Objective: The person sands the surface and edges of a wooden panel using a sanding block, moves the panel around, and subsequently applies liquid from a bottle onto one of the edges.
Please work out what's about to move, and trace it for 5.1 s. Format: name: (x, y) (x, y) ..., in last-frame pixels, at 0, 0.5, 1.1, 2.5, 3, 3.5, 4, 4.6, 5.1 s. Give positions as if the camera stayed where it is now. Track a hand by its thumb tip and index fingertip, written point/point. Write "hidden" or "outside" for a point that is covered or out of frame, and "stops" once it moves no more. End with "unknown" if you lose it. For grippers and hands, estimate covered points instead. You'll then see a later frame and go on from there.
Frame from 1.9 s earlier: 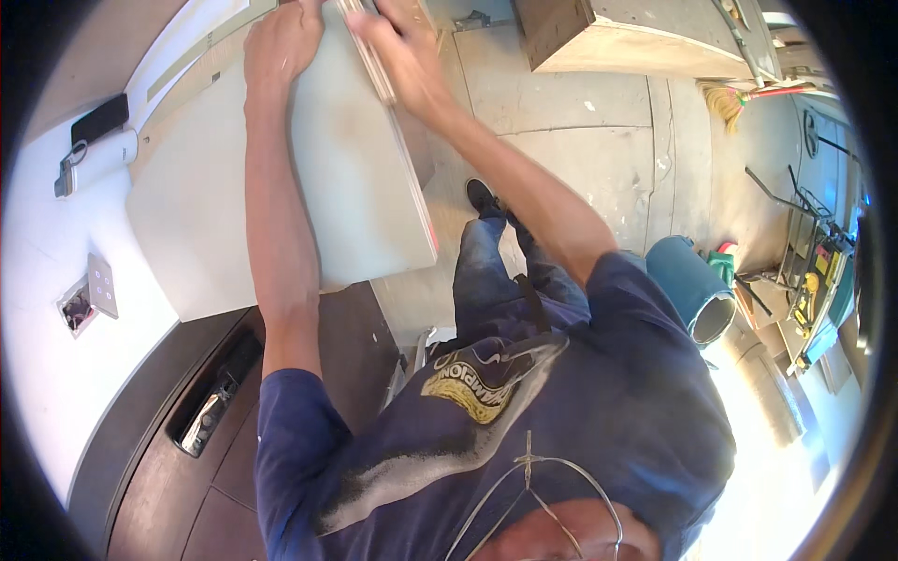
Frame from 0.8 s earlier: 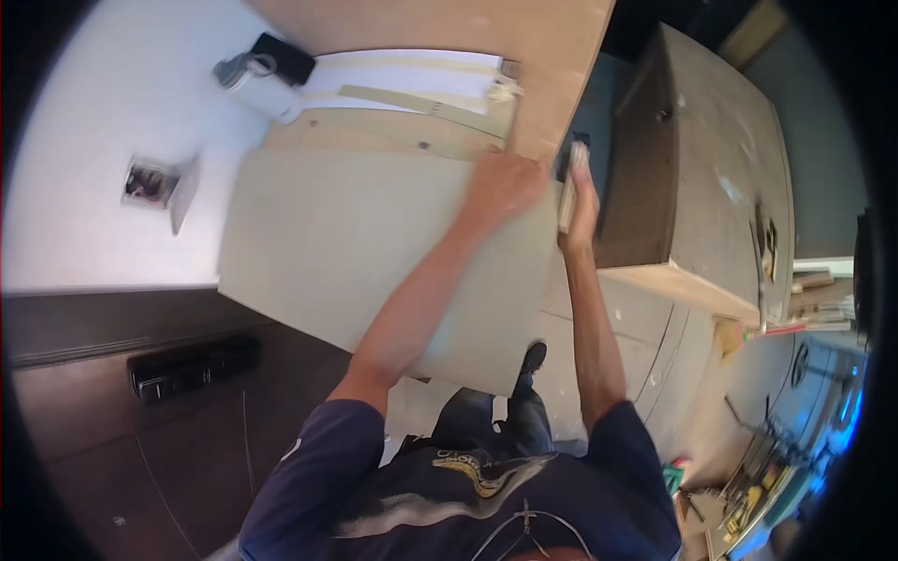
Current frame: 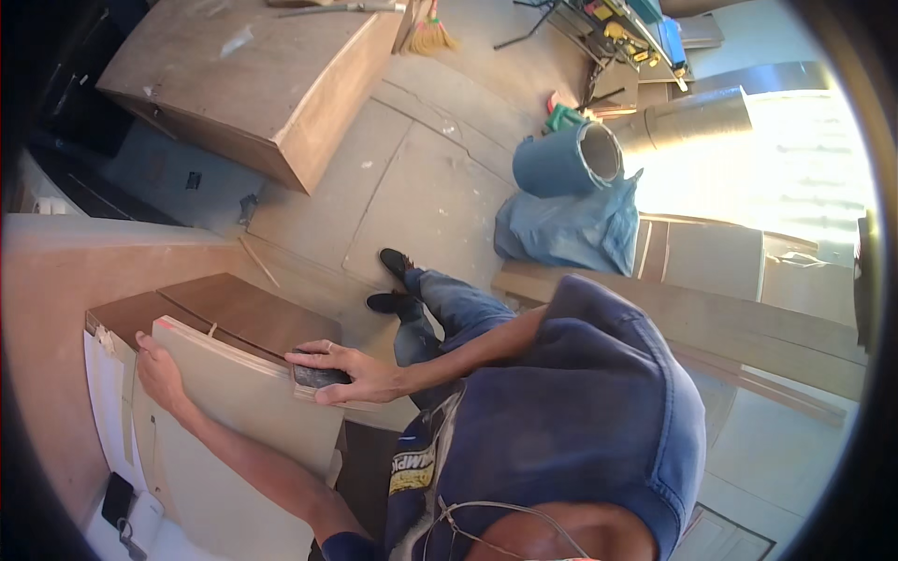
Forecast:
pale laminated wooden panel: (239, 442) (229, 416) (237, 400) (247, 474) (239, 475) (238, 497) (212, 475) (230, 463) (230, 463)
dark sanding block: (321, 377) (316, 374) (335, 366) (303, 55) stops
plastic bottle of yellow glue: hidden hidden hidden hidden (54, 215) (57, 240) (92, 138) (165, 187) (205, 209)
left hand: (142, 336)/(144, 342) (137, 332)/(149, 344) (145, 330)/(161, 345) (199, 344)/(183, 341) (190, 322)/(192, 324) (189, 328)/(189, 330) (172, 290)/(157, 283) (198, 163)/(179, 200) (226, 173)/(207, 213)
right hand: (297, 399)/(267, 351) (303, 394)/(274, 352) (327, 386)/(296, 354) (204, 82)/(195, 61) (60, 211)/(53, 210) (70, 243)/(60, 233) (90, 154)/(93, 142) (170, 158)/(155, 184) (64, 205)/(51, 195)

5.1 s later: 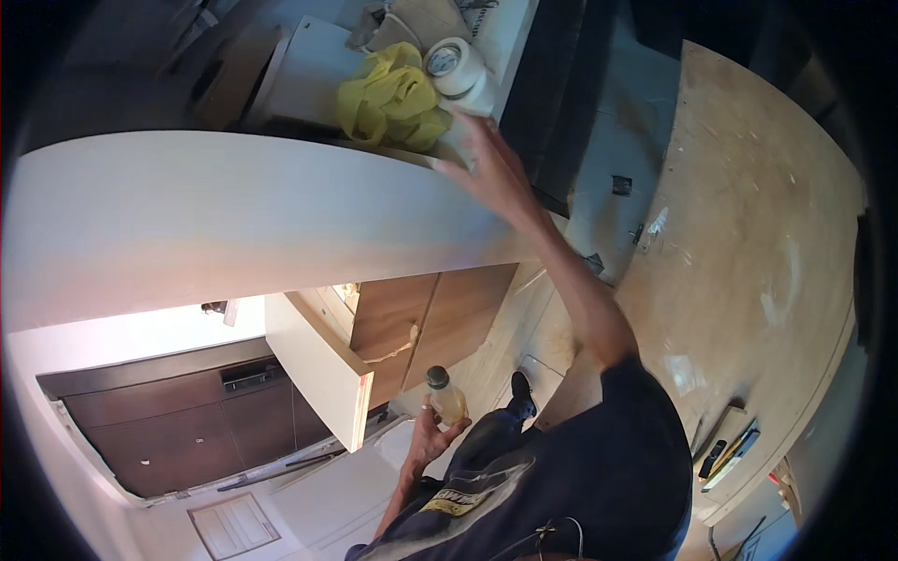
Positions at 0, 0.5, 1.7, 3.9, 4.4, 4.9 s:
plastic bottle of yellow glue: (448, 400) (429, 427) (448, 414) outside outside outside
left hand: (470, 422)/(449, 395) (455, 444)/(434, 424) (474, 433)/(455, 411) (398, 521)/(419, 512) outside outside
right hand: (445, 166)/(451, 121) (417, 104)/(418, 101) (424, 112)/(413, 107) outside outside outside

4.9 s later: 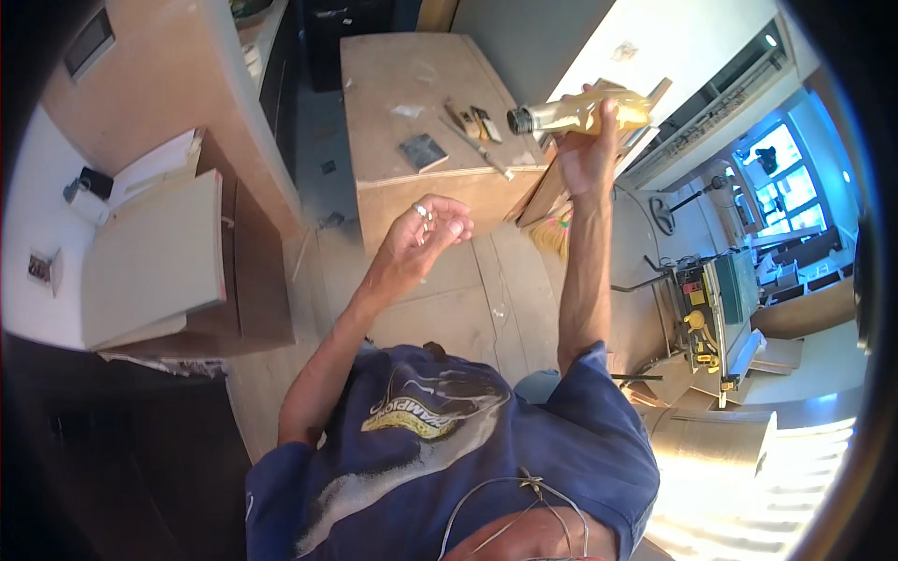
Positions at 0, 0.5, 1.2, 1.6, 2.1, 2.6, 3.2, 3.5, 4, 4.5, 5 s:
pale laminated wooden panel: (157, 261) (157, 261) (154, 269) (168, 273) stops
plastic bottle of yellow glue: (582, 114) (496, 73) (297, 95) (290, 93) (289, 118) (274, 117) (272, 143) (268, 170) (264, 180) (265, 169) (267, 173)
left hand: (454, 223)/(463, 213) (289, 250)/(301, 237) (178, 205)/(186, 199) (224, 147)/(227, 143) (223, 154)/(227, 160) (219, 155)/(222, 173) (222, 155)/(223, 174) (217, 157)/(221, 178) stops
right hand: (609, 100)/(581, 89) (505, 48)/(501, 46) (274, 97)/(292, 93) (276, 81)/(294, 80) (287, 104)/(290, 108) (269, 107)/(274, 108) (269, 134)/(271, 135) (269, 160)/(268, 163) (256, 173)/(265, 169) (256, 163)/(265, 161) (260, 165)/(266, 165)

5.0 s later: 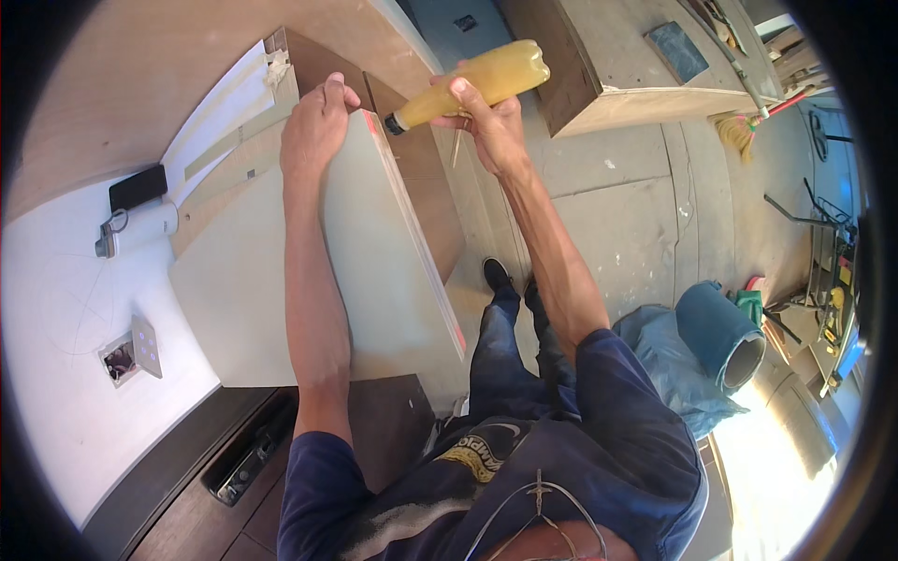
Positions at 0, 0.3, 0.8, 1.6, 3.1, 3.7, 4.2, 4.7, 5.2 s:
plastic bottle of yellow glue: (471, 86) (471, 86) (472, 97) (470, 78) (474, 111) (484, 101) (482, 127) (485, 109) (488, 140)
right hand: (460, 77)/(455, 66) (481, 71)/(459, 66) (461, 88)/(459, 67) (458, 69)/(455, 56) (465, 97)/(462, 80) (495, 87)/(472, 79) (476, 119)/(469, 97) (479, 102)/(470, 80) (482, 135)/(477, 106)

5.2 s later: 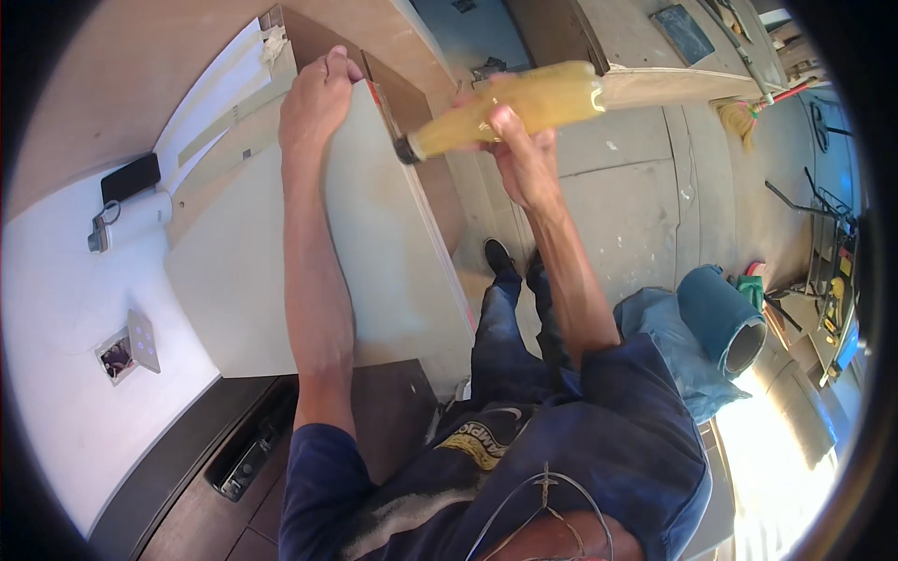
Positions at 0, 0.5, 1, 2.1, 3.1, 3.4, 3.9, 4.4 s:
plastic bottle of yellow glue: (505, 111) (509, 112) (496, 91) (502, 108) (558, 109) (553, 100) (513, 120) (513, 111)
right hand: (500, 104)/(492, 77) (513, 100)/(494, 86) (504, 80)/(485, 70) (516, 95)/(491, 80) (552, 100)/(546, 64) (552, 88)/(541, 57) (528, 106)/(507, 86) (508, 111)/(502, 81)

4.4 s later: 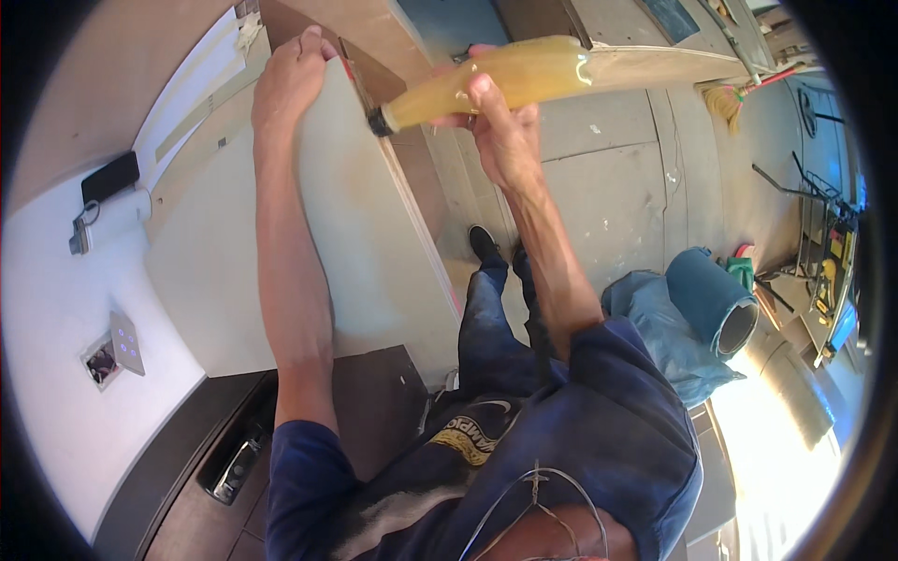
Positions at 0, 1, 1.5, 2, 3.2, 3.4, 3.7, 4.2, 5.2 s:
plastic bottle of yellow glue: (485, 83) (502, 115) (476, 98) (481, 79) (492, 106) (475, 69) (478, 81) (447, 20) (488, 92)
right hand: (480, 81)/(473, 55) (505, 105)/(487, 86) (490, 85)/(472, 69) (476, 79)/(469, 58) (487, 99)/(477, 75) (470, 69)/(461, 50) (472, 72)/(463, 52) (435, 10)/(430, 0) (481, 81)/(472, 61)

